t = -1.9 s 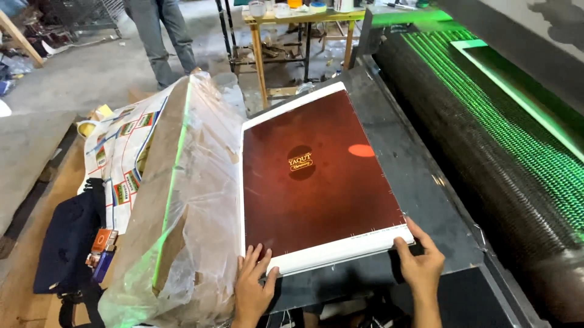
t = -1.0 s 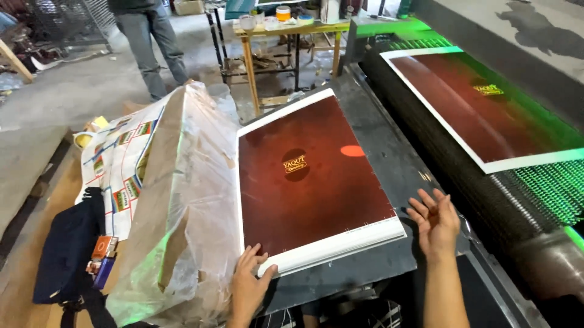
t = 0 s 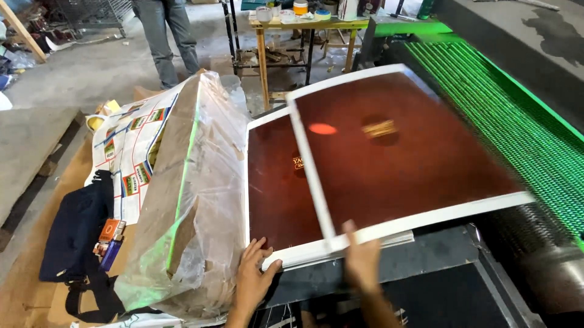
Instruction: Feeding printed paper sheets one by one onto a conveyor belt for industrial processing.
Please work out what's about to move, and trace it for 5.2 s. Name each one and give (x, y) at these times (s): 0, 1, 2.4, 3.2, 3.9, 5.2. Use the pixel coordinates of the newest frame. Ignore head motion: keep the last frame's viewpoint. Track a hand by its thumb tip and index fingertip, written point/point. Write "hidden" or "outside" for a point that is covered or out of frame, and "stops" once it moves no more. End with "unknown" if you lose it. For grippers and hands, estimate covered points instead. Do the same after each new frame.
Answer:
dark red printed sheet: (380, 130) (305, 162) (305, 162) hidden hidden hidden
dark red printed sheet: hidden (515, 105) (393, 123) (306, 160) (306, 160) hidden
right hand: (349, 222)/(352, 234) (396, 236)/(410, 219) (363, 215)/(370, 219) (403, 243)/(413, 238) (404, 229)/(411, 218) (291, 283)/(292, 282)

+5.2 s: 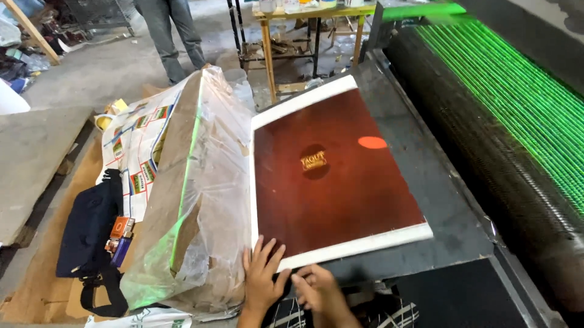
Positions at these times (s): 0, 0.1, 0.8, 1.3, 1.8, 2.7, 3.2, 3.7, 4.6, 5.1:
dark red printed sheet: hidden hidden (536, 91) (536, 91) (536, 91) (343, 147) (308, 153) stops
left hand: (288, 269)/(281, 245) (288, 263)/(282, 244) (283, 255)/(276, 239) (282, 255)/(276, 241) (282, 255)/(276, 242) (277, 255)/(270, 238) (288, 258)/(277, 236) (282, 254)/(276, 237) stops
right hand: (296, 279)/(297, 278) (313, 282)/(314, 282) (402, 224)/(417, 208) (402, 224)/(417, 208) (488, 188)/(473, 178) (312, 250)/(313, 252) (363, 272)/(359, 271) (417, 231)/(428, 222) (454, 219)/(449, 216) (479, 203)/(468, 192)

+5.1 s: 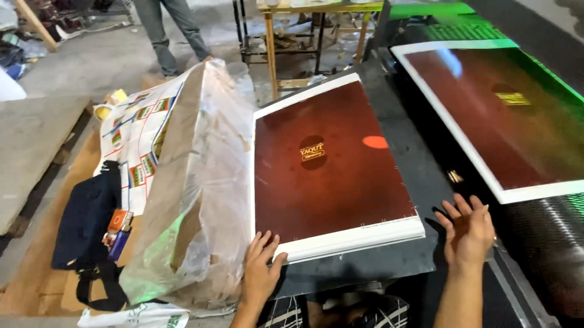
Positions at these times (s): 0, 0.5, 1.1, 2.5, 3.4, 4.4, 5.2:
dark red printed sheet: (511, 100) (468, 102) (315, 156) (315, 156) hidden hidden hidden
dark red printed sheet: hidden hidden (516, 72) (484, 97) (316, 152) stops
dark red printed sheet: hidden hidden hidden hidden (507, 58) (507, 58) (494, 93)
left hand: (284, 254)/(277, 237) (284, 254)/(276, 238) (291, 264)/(280, 236) (284, 254)/(278, 240) (290, 261)/(282, 241) (279, 253)/(276, 244) (278, 254)/(276, 244)
right hand: (485, 208)/(473, 197) (452, 193)/(447, 191) (306, 270)/(306, 284) (501, 191)/(479, 176) (317, 286)/(319, 294) (453, 237)/(451, 234) (498, 183)/(471, 171)

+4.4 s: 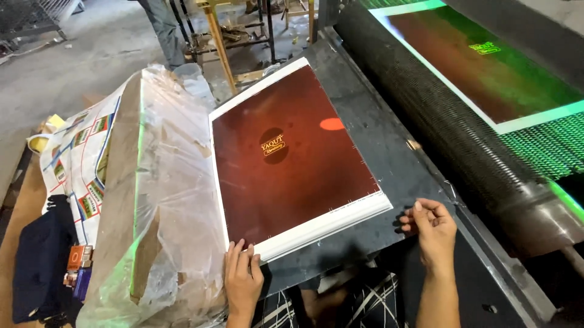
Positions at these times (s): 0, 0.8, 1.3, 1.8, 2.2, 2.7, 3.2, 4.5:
dark red printed sheet: (483, 52) (431, 58) (327, 121) (272, 150) (272, 150) (272, 150) (272, 150) hidden
dark red printed sheet: hidden hidden hidden (388, 49) (388, 49) (388, 49) (425, 63) (274, 146)
left hand: (255, 255)/(251, 246) (254, 256)/(251, 246) (254, 257)/(251, 249) (273, 266)/(256, 246) (269, 261)/(260, 239) (262, 253)/(256, 243) stops
right hand: (417, 204)/(416, 201) (448, 144)/(423, 138) (304, 230)/(298, 240) (316, 272)/(319, 287) (408, 251)/(405, 253) (444, 207)/(440, 204) (458, 151)/(441, 141) (351, 270)/(350, 271)

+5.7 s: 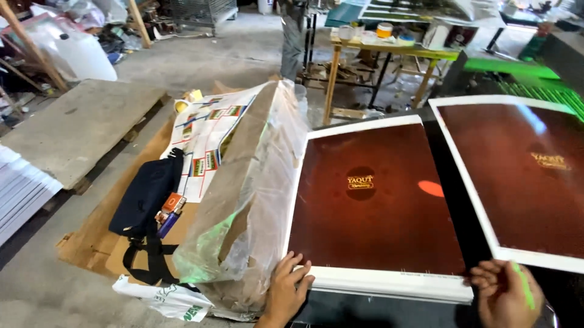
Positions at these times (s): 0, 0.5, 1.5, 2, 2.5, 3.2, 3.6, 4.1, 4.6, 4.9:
dark red printed sheet: (548, 160) (471, 163) (357, 181) (357, 181) (357, 181) hidden hidden hidden hidden hidden
dark red printed sheet: hidden hidden (529, 133) (517, 151) (508, 164) (359, 182) stops
dark red printed sheet: hidden hidden hidden hidden hidden outside outside outside (565, 164) (457, 173)
left hand: (311, 276)/(308, 263) (311, 278)/(308, 264) (316, 275)/(310, 261) (314, 278)/(309, 268) (314, 276)/(309, 265) (325, 284)/(319, 260) (320, 274)/(315, 259) stops
right hand: (512, 266)/(495, 266) (398, 251)/(387, 261) unknown

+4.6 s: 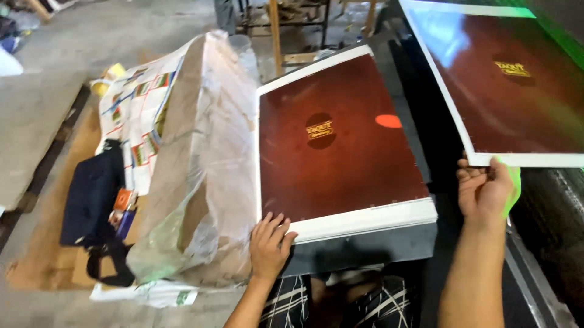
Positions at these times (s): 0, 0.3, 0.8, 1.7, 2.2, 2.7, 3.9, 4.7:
dark red printed sheet: (511, 70) (408, 103) (315, 133) (323, 132) (327, 133) (327, 133) hidden hidden
dark red printed sheet: hidden hidden hidden (551, 74) (551, 74) (496, 75) (330, 133) (325, 133)
dark red printed sheet: hidden hidden hidden hidden hidden hidden (564, 90) (499, 83)
left hand: (293, 232)/(287, 220) (294, 233)/(287, 221) (295, 232)/(287, 214) (294, 234)/(285, 217) (294, 233)/(287, 220) (296, 233)/(287, 219) (305, 246)/(295, 223) (292, 233)/(281, 225)
right hand: (497, 159)/(485, 149) (361, 207)/(371, 202) (356, 246)/(354, 251) (426, 189)/(427, 184) (455, 184)/(438, 180) (491, 186)/(470, 183) (321, 236)/(325, 244) (514, 169)/(503, 160)

